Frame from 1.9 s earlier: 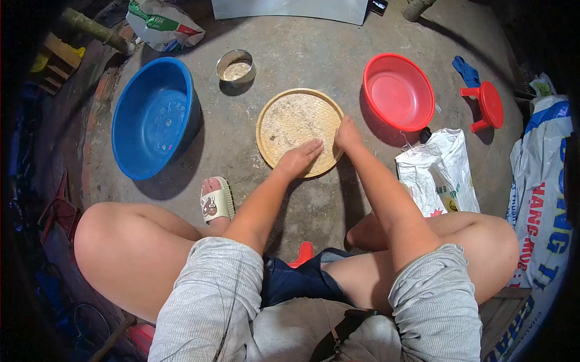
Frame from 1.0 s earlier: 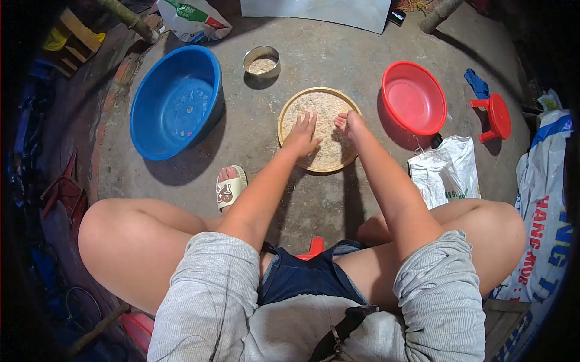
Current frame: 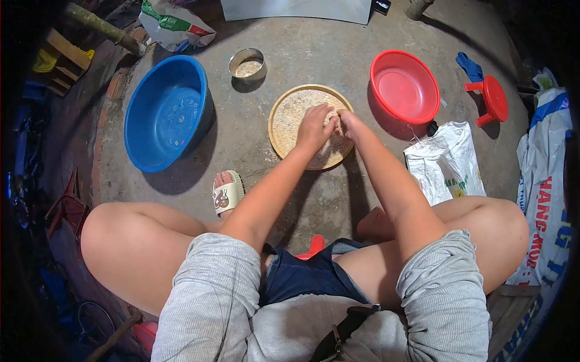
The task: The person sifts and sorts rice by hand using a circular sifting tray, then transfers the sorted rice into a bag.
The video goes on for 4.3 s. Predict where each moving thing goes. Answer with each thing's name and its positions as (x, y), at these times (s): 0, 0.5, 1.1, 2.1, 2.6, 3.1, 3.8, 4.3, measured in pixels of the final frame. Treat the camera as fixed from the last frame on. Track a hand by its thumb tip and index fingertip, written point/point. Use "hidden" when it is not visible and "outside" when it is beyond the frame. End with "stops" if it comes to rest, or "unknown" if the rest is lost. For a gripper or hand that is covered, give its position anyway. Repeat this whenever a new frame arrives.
left hand: (336, 122)/(334, 110) (329, 147)/(329, 144) (295, 98)/(307, 97) (277, 102)/(286, 108) (233, 55)/(247, 53) (277, 108)/(288, 111) (265, 116)/(278, 114) (270, 129)/(285, 127)
right hand: (336, 110)/(329, 115) (343, 118)/(339, 122) (306, 98)/(303, 106) (322, 132)/(324, 108) (322, 132)/(325, 108) (320, 134)/(319, 132) (291, 90)/(291, 85) (297, 108)/(289, 101)

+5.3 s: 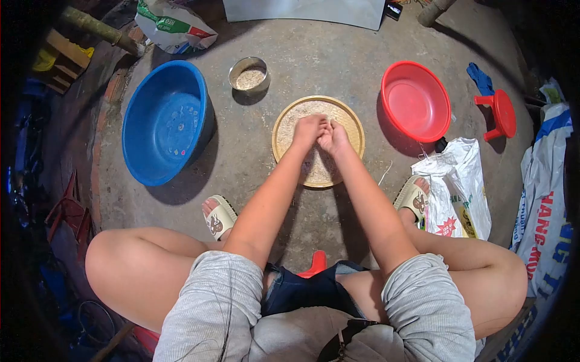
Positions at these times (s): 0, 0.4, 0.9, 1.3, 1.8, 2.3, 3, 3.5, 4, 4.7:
left hand: (316, 114)/(324, 117) (314, 139)/(309, 117) (326, 163)/(330, 156) (331, 123)/(331, 116) (324, 158)/(326, 152) (327, 125)/(324, 115) (324, 119)/(325, 112) (321, 178)/(304, 169) (319, 180)/(314, 180) (329, 149)/(326, 121)
right hand: (330, 118)/(320, 116) (343, 121)/(331, 119) (343, 121)/(329, 120) (344, 120)/(331, 122) (343, 120)/(341, 129) (343, 120)/(335, 125) (341, 120)/(332, 127) (340, 119)/(338, 129) (340, 120)/(337, 130) (335, 123)/(332, 132)

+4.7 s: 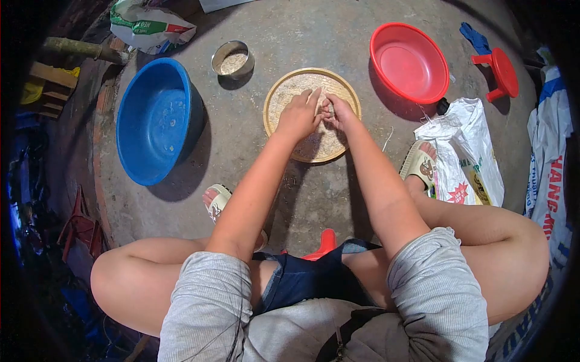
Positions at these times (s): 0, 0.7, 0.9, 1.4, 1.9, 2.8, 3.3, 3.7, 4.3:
round woven sifting tray: (313, 115) (313, 115) (313, 115) (313, 115) (313, 115) (314, 116) (297, 95) outside outside
left hand: (322, 120)/(315, 92) (306, 125)/(305, 123) (303, 101)/(300, 99) (298, 94)/(306, 96) (285, 97)/(303, 94) (246, 102)/(242, 109) (248, 71)/(240, 83) outside unknown
right hand: (326, 94)/(324, 103) (326, 92)/(325, 102) (325, 93)/(320, 102) (325, 94)/(321, 102) (289, 105)/(291, 114) (351, 99)/(358, 94) (367, 90)/(371, 93) unknown

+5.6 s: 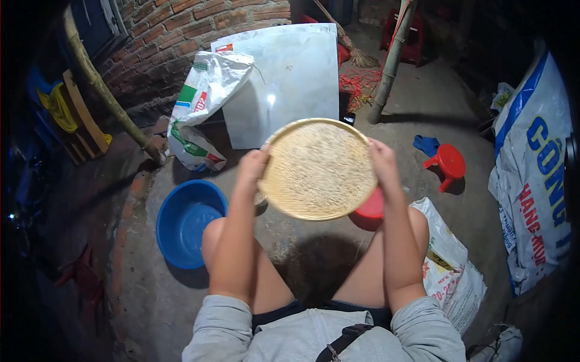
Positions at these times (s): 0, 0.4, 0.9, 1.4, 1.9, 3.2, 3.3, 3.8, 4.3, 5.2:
round woven sifting tray: (318, 169) (311, 168) (285, 172) (305, 168) (294, 168) (308, 148) (306, 149) (322, 156) (302, 160) (320, 157)
left hand: (269, 147)/(271, 158) (257, 145)/(263, 152) (234, 146)/(244, 152) (249, 146)/(251, 154) (284, 158)/(271, 143) (238, 150)/(224, 142) (233, 138)/(229, 143) (273, 153)/(276, 143) (261, 145)/(265, 140) (270, 148)/(270, 145)
right hand: (368, 146)/(362, 144) (361, 145)/(353, 144) (347, 147)/(344, 144) (355, 145)/(353, 145) (342, 152)/(339, 148) (351, 145)/(352, 142) (351, 143)/(352, 139) (372, 143)/(362, 140) (361, 155)/(360, 146) (364, 147)/(364, 140)

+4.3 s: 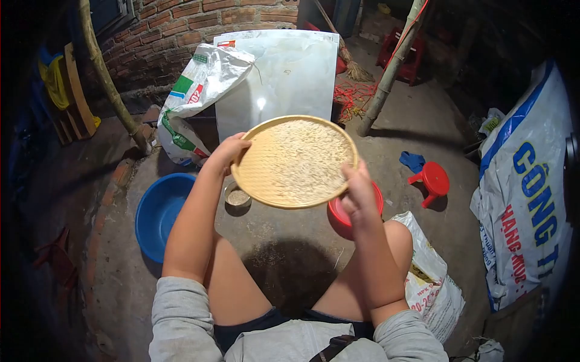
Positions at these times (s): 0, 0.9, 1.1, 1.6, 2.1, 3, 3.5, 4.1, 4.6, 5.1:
round woven sifting tray: (295, 161) (312, 160) (292, 154) (306, 155) (332, 158) (291, 164) (278, 165) (304, 149) (307, 154) (280, 159)
left hand: (255, 142)/(260, 138) (264, 146)/(264, 143) (249, 135)/(252, 136) (257, 140)/(260, 142) (283, 148)/(281, 148) (295, 153)/(288, 130) (277, 173)/(282, 170) (235, 152)/(220, 133) (267, 141)/(273, 144) (238, 143)/(245, 144)
right hand: (354, 161)/(353, 153) (356, 155)/(357, 148) (344, 158)/(349, 147) (354, 156)/(357, 149) (378, 157)/(378, 149) (337, 162)/(338, 154) (318, 164)/(320, 158) (341, 153)/(345, 149) (351, 146)/(346, 141) (338, 152)/(332, 149)

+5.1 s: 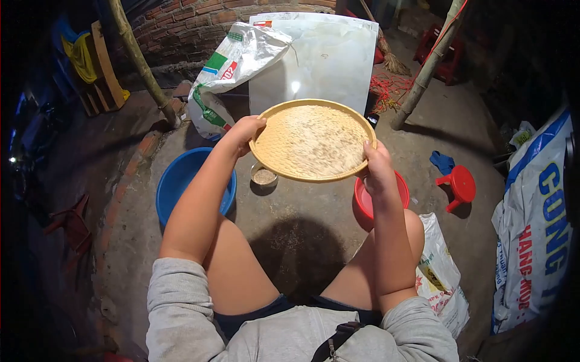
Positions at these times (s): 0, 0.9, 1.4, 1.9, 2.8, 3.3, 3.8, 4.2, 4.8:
round woven sifting tray: (313, 140) (370, 148) (292, 176) (285, 215) (279, 230) stops
left hand: (270, 120)/(277, 122) (323, 104)/(327, 113) (237, 143)/(242, 146) (244, 218)/(246, 222) (278, 232)/(274, 217) (293, 229)/(294, 225) (279, 241)/(278, 238) (285, 227)/(283, 224) (296, 227)/(294, 221)
right hand: (372, 141)/(366, 137) (439, 165)/(429, 157) (361, 178)/(362, 160) (329, 204)/(330, 196) (308, 226)/(307, 225) (298, 221)/(290, 225) (306, 224)/(298, 225) (302, 226)/(294, 227) (298, 226)/(292, 227)

